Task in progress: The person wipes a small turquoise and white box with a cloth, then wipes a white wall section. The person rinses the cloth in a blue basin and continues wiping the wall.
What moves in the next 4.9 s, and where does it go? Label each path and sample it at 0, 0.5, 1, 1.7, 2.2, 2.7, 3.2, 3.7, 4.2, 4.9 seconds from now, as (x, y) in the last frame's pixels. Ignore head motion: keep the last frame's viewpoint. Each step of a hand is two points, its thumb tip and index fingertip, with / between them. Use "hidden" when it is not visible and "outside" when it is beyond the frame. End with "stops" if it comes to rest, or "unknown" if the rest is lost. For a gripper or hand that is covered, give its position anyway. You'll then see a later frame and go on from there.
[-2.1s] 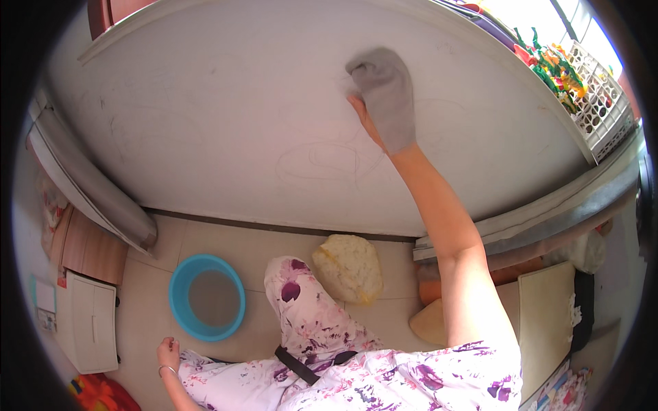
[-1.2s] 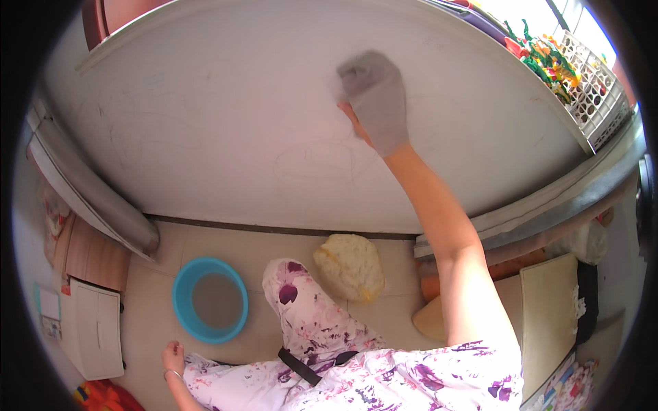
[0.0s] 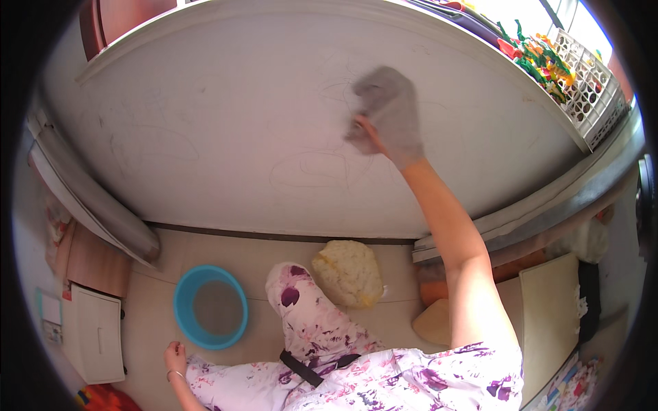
gray cloth: (391, 111) (372, 95) (351, 96) (344, 96) (385, 108) (405, 125) (381, 104) (401, 110) (356, 115) (374, 110)
right hand: (359, 106)/(364, 93) (344, 100)/(351, 83) (325, 102)/(330, 87) (319, 105)/(322, 87) (347, 107)/(357, 87) (370, 125)/(381, 101) (370, 101)/(372, 93) (373, 93)/(387, 93) (338, 100)/(335, 94) (347, 106)/(345, 102)

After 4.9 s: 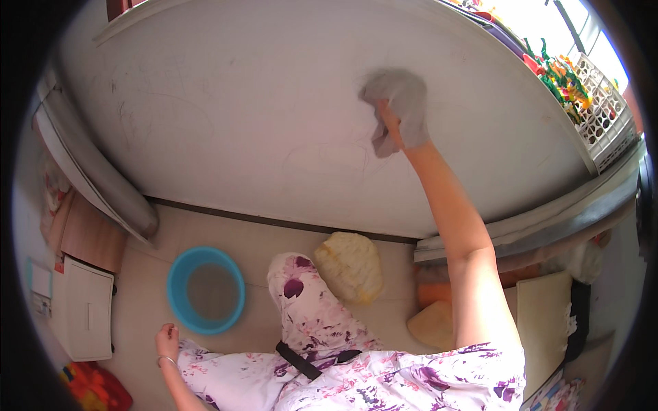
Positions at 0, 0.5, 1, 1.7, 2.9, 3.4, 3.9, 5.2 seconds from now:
gray cloth: (401, 105) (423, 122) (406, 116) (410, 103) (412, 101) (363, 59) (451, 94) (395, 113)
right hand: (375, 97)/(373, 93) (399, 108)/(400, 104) (392, 109)/(394, 99) (377, 81)/(378, 86) (387, 84)/(386, 85) (340, 69)/(339, 49) (416, 79)/(436, 63) (367, 98)/(374, 82)

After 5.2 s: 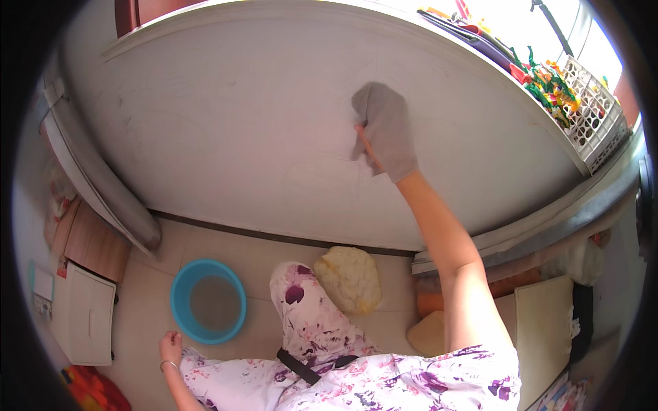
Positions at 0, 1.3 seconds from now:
gray cloth: (386, 126) (438, 139)
right hand: (359, 114)/(365, 98) (404, 128)/(431, 105)

